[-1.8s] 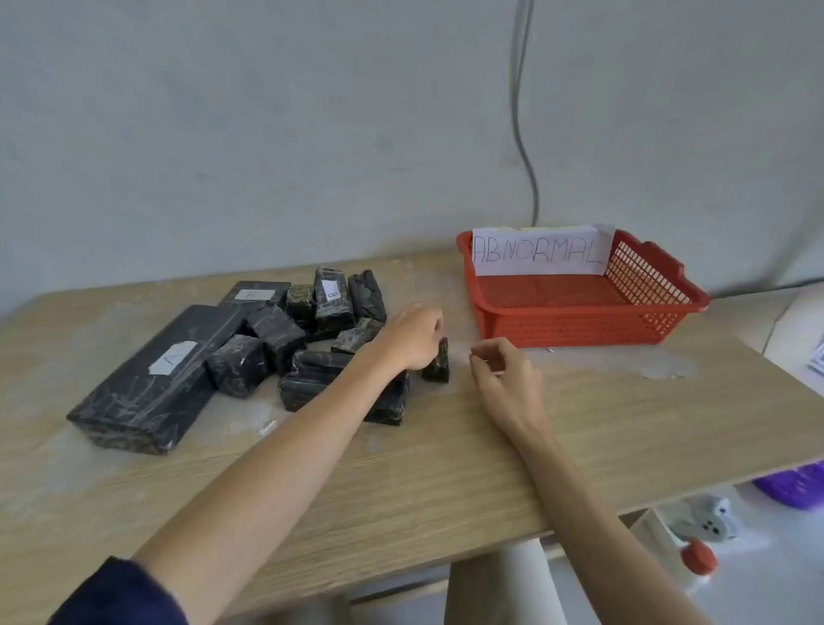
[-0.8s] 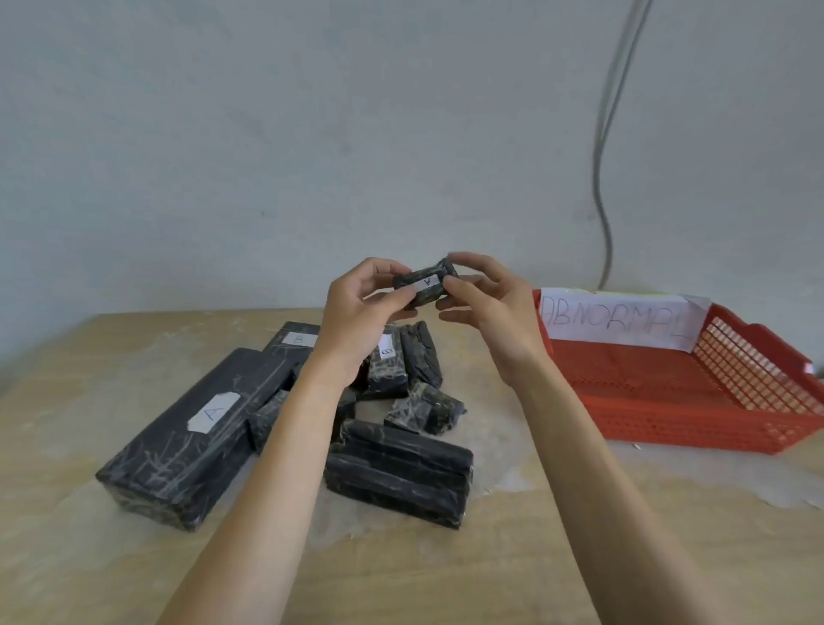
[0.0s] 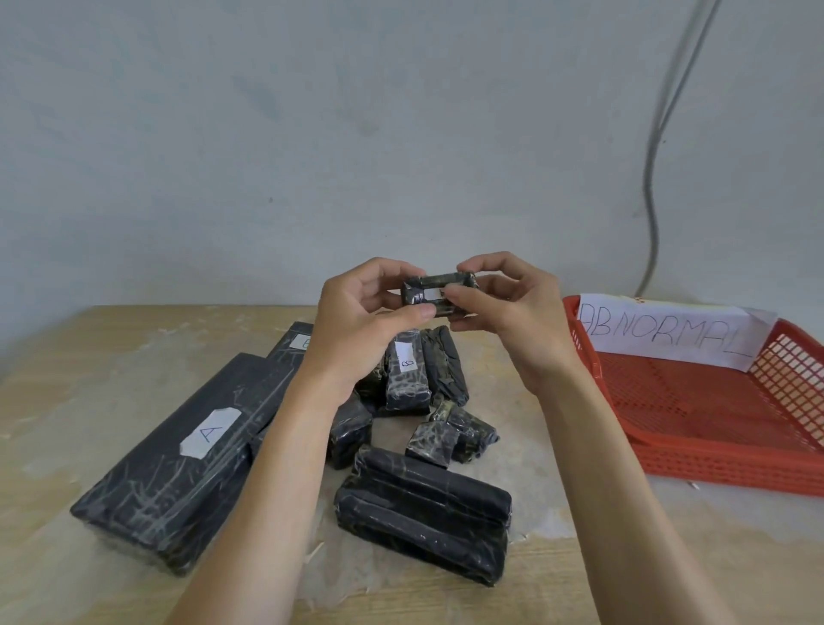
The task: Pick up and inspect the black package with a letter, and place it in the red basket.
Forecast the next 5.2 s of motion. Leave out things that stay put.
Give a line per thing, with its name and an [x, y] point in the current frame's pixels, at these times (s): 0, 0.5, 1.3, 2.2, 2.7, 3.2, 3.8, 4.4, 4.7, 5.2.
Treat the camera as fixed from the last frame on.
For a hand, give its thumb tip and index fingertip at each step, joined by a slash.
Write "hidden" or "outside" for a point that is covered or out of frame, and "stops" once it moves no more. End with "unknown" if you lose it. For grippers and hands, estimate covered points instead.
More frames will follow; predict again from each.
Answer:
small black package labeled A: [438, 292] [433, 303] [440, 284] [442, 281] [432, 278] [437, 280] [439, 282] [444, 280] [436, 282] [437, 275]
left hand: [430, 315]/[422, 284] [417, 301]/[417, 291] [416, 280]/[423, 270] [422, 288]/[426, 270] [416, 272]/[420, 246] [417, 280]/[423, 255] [422, 284]/[426, 262] [426, 273]/[436, 261] [412, 267]/[423, 266] [432, 282]/[413, 247]
right hand: [452, 292]/[462, 279] [441, 304]/[457, 293] [451, 284]/[453, 272] [453, 291]/[455, 268] [457, 268]/[448, 257] [452, 285]/[454, 256] [454, 282]/[456, 260] [464, 275]/[456, 266] [441, 282]/[445, 271] [463, 270]/[453, 267]

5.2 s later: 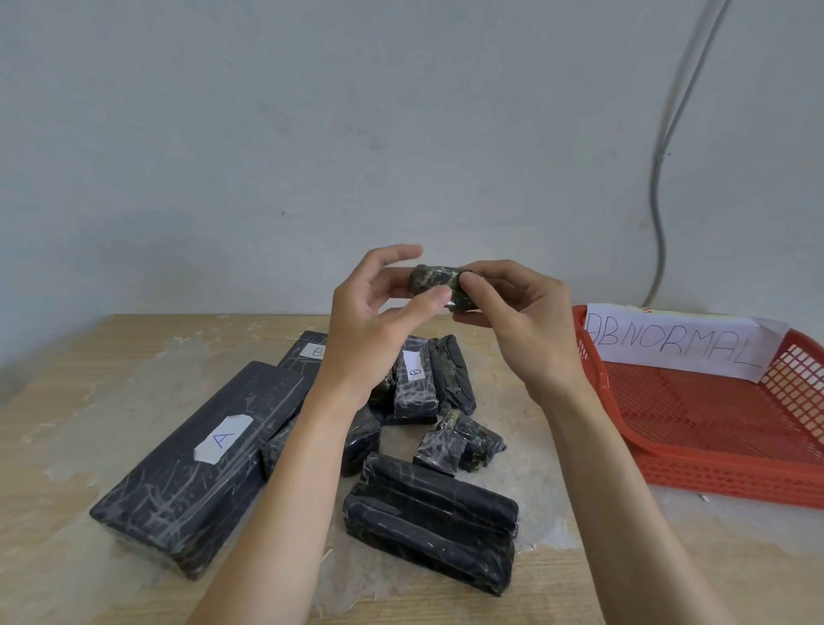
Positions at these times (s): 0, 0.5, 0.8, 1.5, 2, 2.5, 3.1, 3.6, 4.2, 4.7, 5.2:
small black package labeled A: [444, 286] [442, 294] [442, 295] [448, 281] [443, 290] [440, 294] [444, 293] [499, 287] [713, 381] [658, 379] [610, 366]
red plastic basket: [712, 407] [712, 407] [712, 407] [712, 407] [712, 407] [712, 407] [712, 407] [712, 407] [729, 418] [710, 421] [701, 419]
left hand: [439, 293]/[421, 259] [441, 317]/[440, 274] [441, 315]/[437, 272] [429, 293]/[411, 241] [429, 290]/[421, 267] [435, 289]/[432, 284] [437, 319]/[439, 297] [485, 323]/[476, 277] [639, 354]/[600, 351] [630, 368]/[615, 354] [634, 374]/[632, 360]
right hand: [469, 281]/[460, 279] [450, 291]/[455, 289] [440, 302]/[454, 289] [455, 305]/[462, 275] [457, 304]/[456, 271] [456, 305]/[452, 280] [467, 307]/[462, 281] [523, 287]/[523, 258] [724, 394]/[723, 370] [672, 380]/[677, 379] [607, 374]/[623, 385]

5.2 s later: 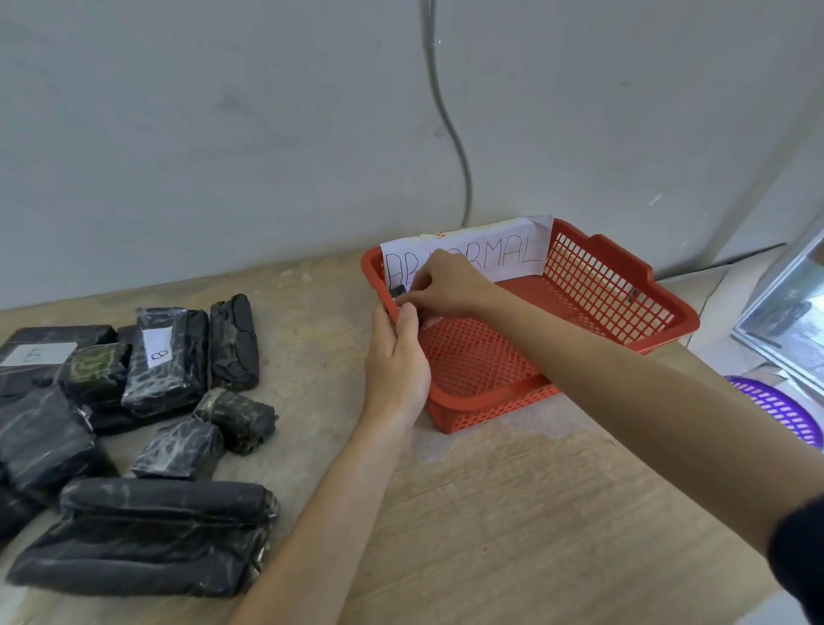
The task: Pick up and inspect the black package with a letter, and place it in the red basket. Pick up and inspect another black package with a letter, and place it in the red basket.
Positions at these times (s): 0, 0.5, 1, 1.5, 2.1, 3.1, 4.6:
long black package labeled A: [233, 341] [233, 341] [232, 361] [126, 220] outside outside outside
red plastic basket: [518, 325] [533, 316] stops
left hand: [405, 303]/[411, 286] [217, 290]/[213, 291] [258, 322]/[247, 295] [133, 251]/[63, 183] outside outside outside
right hand: [404, 304]/[422, 312] [302, 299]/[292, 305] [291, 370]/[306, 338] [269, 231]/[215, 234] outside/[27, 209] [8, 194]/[40, 200] [48, 169]/[90, 148]

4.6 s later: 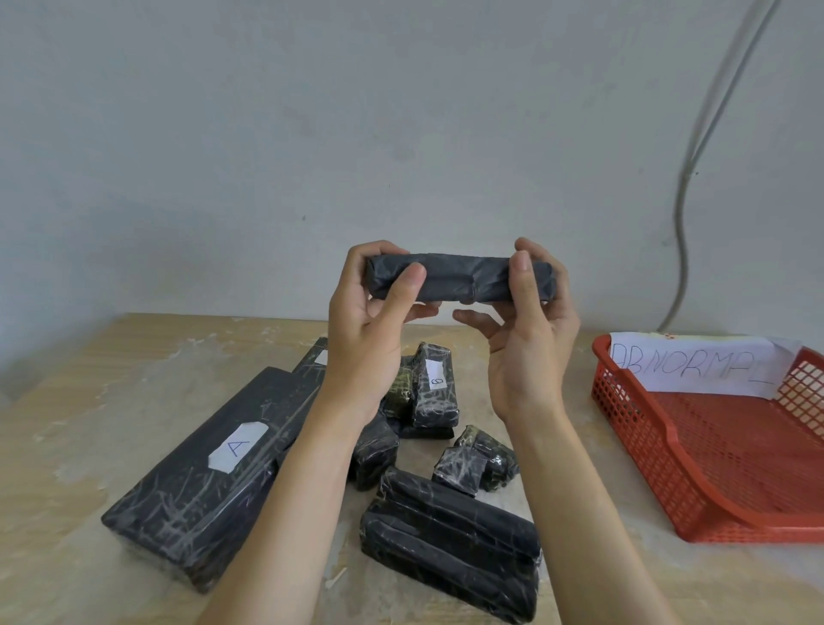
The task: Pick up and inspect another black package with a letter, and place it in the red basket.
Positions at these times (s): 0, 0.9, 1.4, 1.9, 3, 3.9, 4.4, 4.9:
long black package labeled A: [458, 278] [447, 274] [459, 291] [446, 293] [451, 286] [447, 278] [444, 279] [441, 281]
left hand: [418, 267]/[409, 258] [398, 259]/[395, 270] [396, 252]/[414, 269] [417, 277]/[399, 275] [443, 312]/[407, 242] [424, 267]/[405, 256] [380, 257]/[404, 263] [424, 276]/[413, 264]
right hand: [500, 258]/[509, 245] [487, 262]/[492, 255] [527, 252]/[504, 283] [487, 266]/[487, 279] [507, 263]/[493, 253] [492, 267]/[500, 239] [495, 261]/[494, 245] [495, 250]/[513, 241]

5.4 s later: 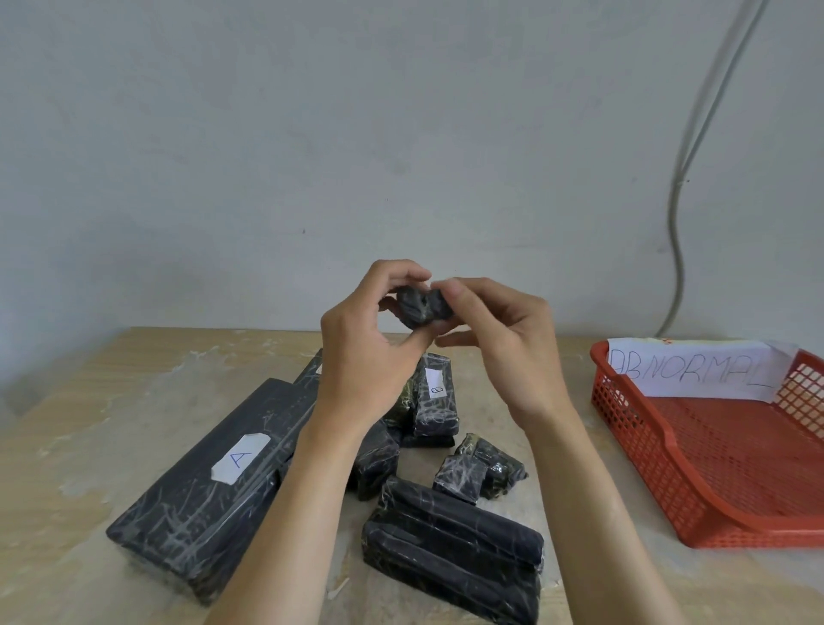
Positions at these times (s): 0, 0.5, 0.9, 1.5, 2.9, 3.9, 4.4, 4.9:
long black package labeled A: [424, 304] [442, 296] [445, 297] [444, 300] [459, 307] [456, 291] [772, 336] [745, 458]
left hand: [445, 320]/[422, 276] [424, 286]/[435, 285] [429, 288]/[439, 288] [424, 278]/[425, 272] [443, 293]/[460, 280] [436, 313]/[436, 284] [622, 425]/[616, 395] [665, 413]/[650, 385]
right hand: [451, 284]/[436, 291] [468, 284]/[448, 287] [465, 282]/[448, 285] [465, 296]/[451, 290] [477, 283]/[457, 293] [492, 308]/[495, 259] [778, 335]/[787, 306] [738, 442]/[734, 420]

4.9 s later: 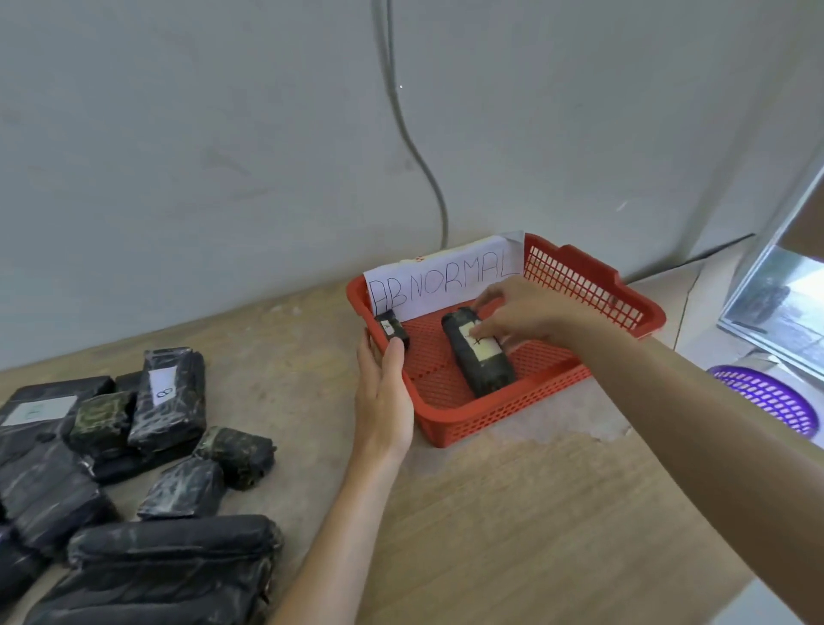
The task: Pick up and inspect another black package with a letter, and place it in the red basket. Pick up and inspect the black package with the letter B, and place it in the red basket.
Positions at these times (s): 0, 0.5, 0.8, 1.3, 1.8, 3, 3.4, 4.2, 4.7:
long black package labeled A: [478, 350] [443, 369] [437, 372] [426, 374] [426, 374] hidden hidden hidden hidden
small black package labeled B: [238, 455] [238, 455] [238, 455] [238, 455] [241, 461] [38, 314] [31, 306] [65, 295] [48, 295]
left hand: [392, 338]/[384, 312] [391, 341]/[397, 317] [392, 342]/[398, 323] [379, 348]/[380, 332] [226, 473]/[260, 438] outside/[6, 278] [20, 322]/[5, 271] [38, 323]/[9, 247] outside/[0, 274]
right hand: [475, 337]/[474, 317] [442, 356]/[434, 339] [444, 378]/[456, 365] [390, 313]/[386, 304] [301, 433]/[303, 399] [70, 300]/[48, 292] [66, 294]/[53, 280] [103, 284]/[95, 285] [77, 282]/[54, 267]

